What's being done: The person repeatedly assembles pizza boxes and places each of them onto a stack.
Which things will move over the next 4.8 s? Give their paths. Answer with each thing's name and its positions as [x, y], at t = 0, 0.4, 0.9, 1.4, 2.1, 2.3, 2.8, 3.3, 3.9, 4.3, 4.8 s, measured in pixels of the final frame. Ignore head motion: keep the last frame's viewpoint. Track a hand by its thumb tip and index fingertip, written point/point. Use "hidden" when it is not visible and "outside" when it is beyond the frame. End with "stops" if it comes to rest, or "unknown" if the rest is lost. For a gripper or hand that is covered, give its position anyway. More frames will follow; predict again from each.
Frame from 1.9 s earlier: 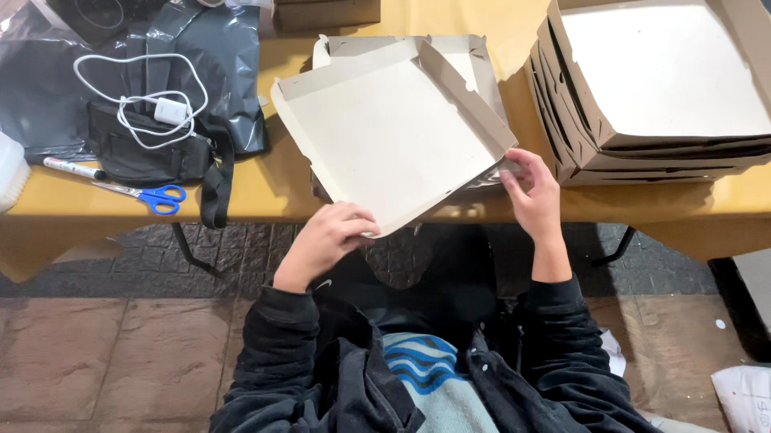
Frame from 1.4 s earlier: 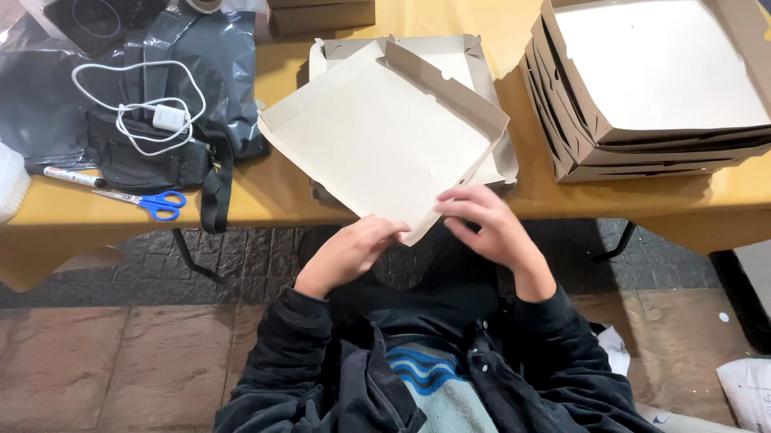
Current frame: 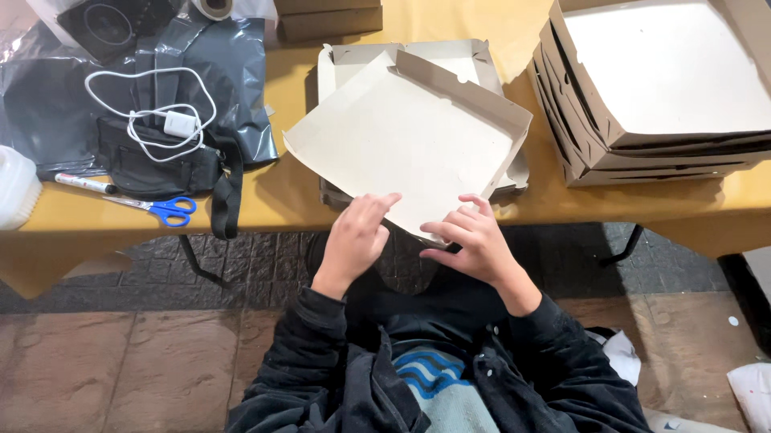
cardboard pizza box tray: [407, 144] [409, 141] [423, 144] [426, 148] [437, 143] [441, 138] [438, 145] [432, 152] [425, 152] [422, 157] [417, 149]
left hand: [376, 223]/[400, 196] [352, 209]/[362, 203] [360, 227]/[359, 226] [398, 250]/[402, 242] [403, 256]/[427, 229] [404, 253]/[435, 215] [387, 222]/[404, 208] [403, 231]/[402, 227] [408, 234]/[404, 232] [387, 227]/[382, 220] [330, 209]/[333, 207]
right hand: [420, 249]/[424, 229] [464, 235]/[463, 229] [523, 201]/[522, 190] [463, 215]/[464, 202] [417, 254]/[409, 246] [417, 246]/[414, 241] [429, 241]/[419, 236] [432, 256]/[425, 254] [427, 252]/[424, 247] [422, 265]/[421, 248] [485, 234]/[487, 231]

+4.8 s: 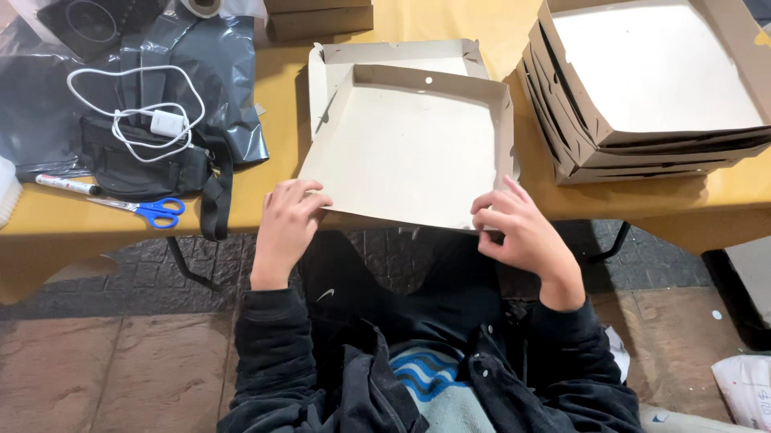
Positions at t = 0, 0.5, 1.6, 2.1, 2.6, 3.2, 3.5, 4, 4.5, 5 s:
left hand: [325, 210]/[328, 208] [376, 265]/[384, 257] [399, 256]/[418, 226] [405, 252]/[417, 228] [395, 238]/[394, 231] [408, 238]/[401, 238] [407, 237]/[401, 237] [376, 221]/[373, 218] [348, 224]/[342, 217] [360, 241]/[362, 231]
right hand: [480, 234]/[483, 230] [480, 206]/[475, 194] [411, 253]/[401, 246] [412, 252]/[403, 245] [421, 249]/[413, 244] [418, 252]/[412, 247] [417, 247]/[411, 241] [437, 247]/[434, 237] [502, 214]/[506, 211] [498, 202]/[497, 197]

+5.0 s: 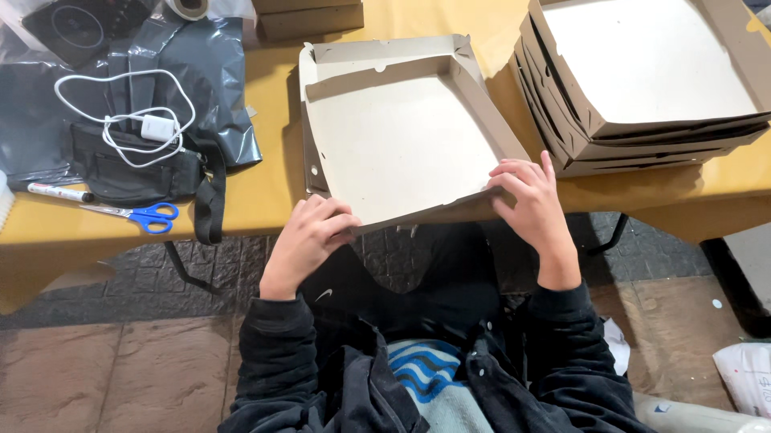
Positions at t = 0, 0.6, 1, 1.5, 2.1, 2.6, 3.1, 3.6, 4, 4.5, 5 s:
cardboard pizza box tray: [410, 142] [416, 115] [486, 74] [635, 35] [664, 21] [668, 35] [667, 51] stops
cardboard pizza box tray: [367, 57] [367, 57] [367, 57] [367, 57] [367, 57] [367, 57] [367, 57] [367, 57] [451, 91] [482, 99] [470, 120]
left hand: [353, 239]/[355, 229] [356, 219]/[349, 211] [413, 198]/[403, 191] [573, 129]/[563, 116] [617, 111]/[610, 93] [605, 125]/[598, 118] [545, 135]/[560, 113] [423, 191]/[423, 180] [418, 175]/[414, 177] [423, 181]/[419, 181] [431, 188]/[428, 188]
right hand: [491, 196]/[490, 191] [509, 172]/[526, 145] [528, 169]/[553, 143] [583, 152]/[622, 126] [580, 147]/[612, 118] [575, 147]/[606, 120] [566, 153]/[586, 130] [512, 173]/[509, 157] [513, 170]/[502, 155] [519, 160]/[510, 148] [497, 168]/[512, 157]

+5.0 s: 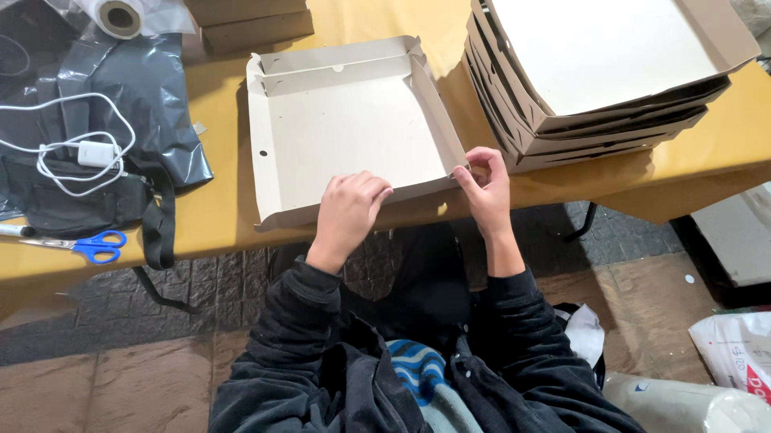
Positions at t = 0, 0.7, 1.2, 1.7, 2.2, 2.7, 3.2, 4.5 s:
cardboard pizza box tray: [355, 142] [364, 142] [348, 152] [335, 154] [333, 150] [335, 149] [338, 159] [347, 156]
left hand: [391, 192]/[389, 192] [324, 244]/[322, 235] [335, 258]/[338, 256] [358, 257]/[367, 228] [357, 258]/[370, 219] [345, 244]/[354, 231] [287, 222]/[295, 221] [320, 255]/[331, 257]
right hand: [455, 168]/[469, 156] [490, 153]/[503, 158] [483, 154]/[483, 154] [389, 231]/[379, 223] [367, 253]/[358, 250] [373, 252]/[364, 242] [383, 255]/[382, 246] [445, 183]/[446, 171]

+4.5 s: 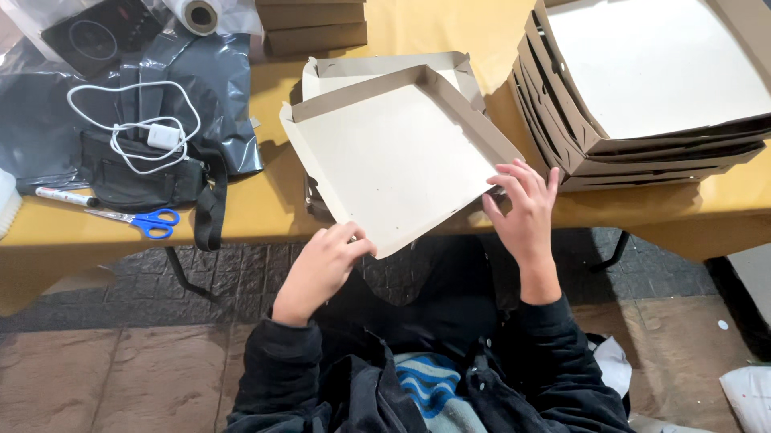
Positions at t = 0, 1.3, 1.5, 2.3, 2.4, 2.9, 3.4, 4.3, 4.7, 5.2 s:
cardboard pizza box tray: [400, 159] [406, 148] [406, 148] [397, 160] [402, 160] [415, 158] [419, 161] [426, 156] [420, 150] [399, 147]
left hand: [358, 253]/[368, 257] [409, 256]/[405, 232] [395, 253]/[397, 225] [311, 223]/[306, 222] [317, 228]/[318, 231] [374, 262]/[378, 256] [390, 253]/[390, 237] [398, 262]/[391, 240] [384, 245]/[377, 233] [358, 240]/[349, 228]
right hand: [486, 196]/[489, 184] [409, 247]/[397, 237] [409, 250]/[402, 242] [469, 237]/[467, 232] [478, 230]/[475, 223] [460, 220]/[462, 205] [402, 264]/[397, 254] [402, 254]/[394, 246] [417, 234]/[413, 220] [478, 194]/[497, 165]

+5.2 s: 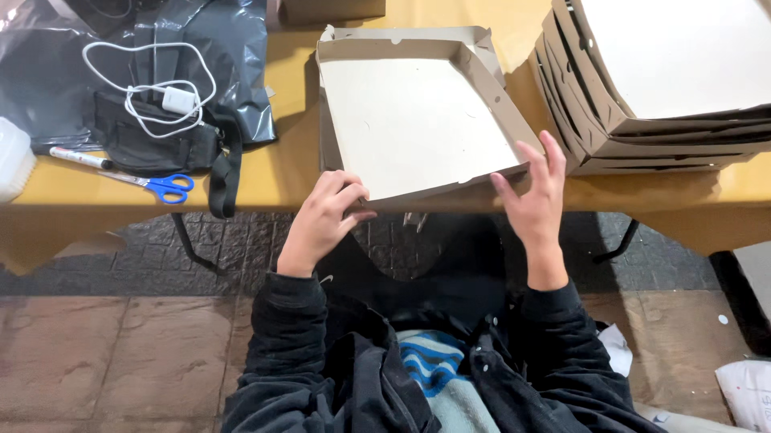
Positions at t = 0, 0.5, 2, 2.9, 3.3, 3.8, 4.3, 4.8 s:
cardboard pizza box tray: [419, 120] [412, 113] [655, 36] [695, 31] stops
left hand: [373, 214]/[364, 201] [365, 212]/[355, 202] [546, 136]/[543, 128] [610, 141]/[653, 76] [536, 164]/[555, 134] [410, 187]/[413, 171] [401, 188]/[404, 174] [405, 181]/[415, 170]
right hand: [495, 173]/[517, 144] [504, 179]/[518, 157] [746, 117]/outside outside [699, 93]/[710, 77] [564, 131]/[565, 114] [510, 154]/[507, 140] [510, 166]/[508, 151]

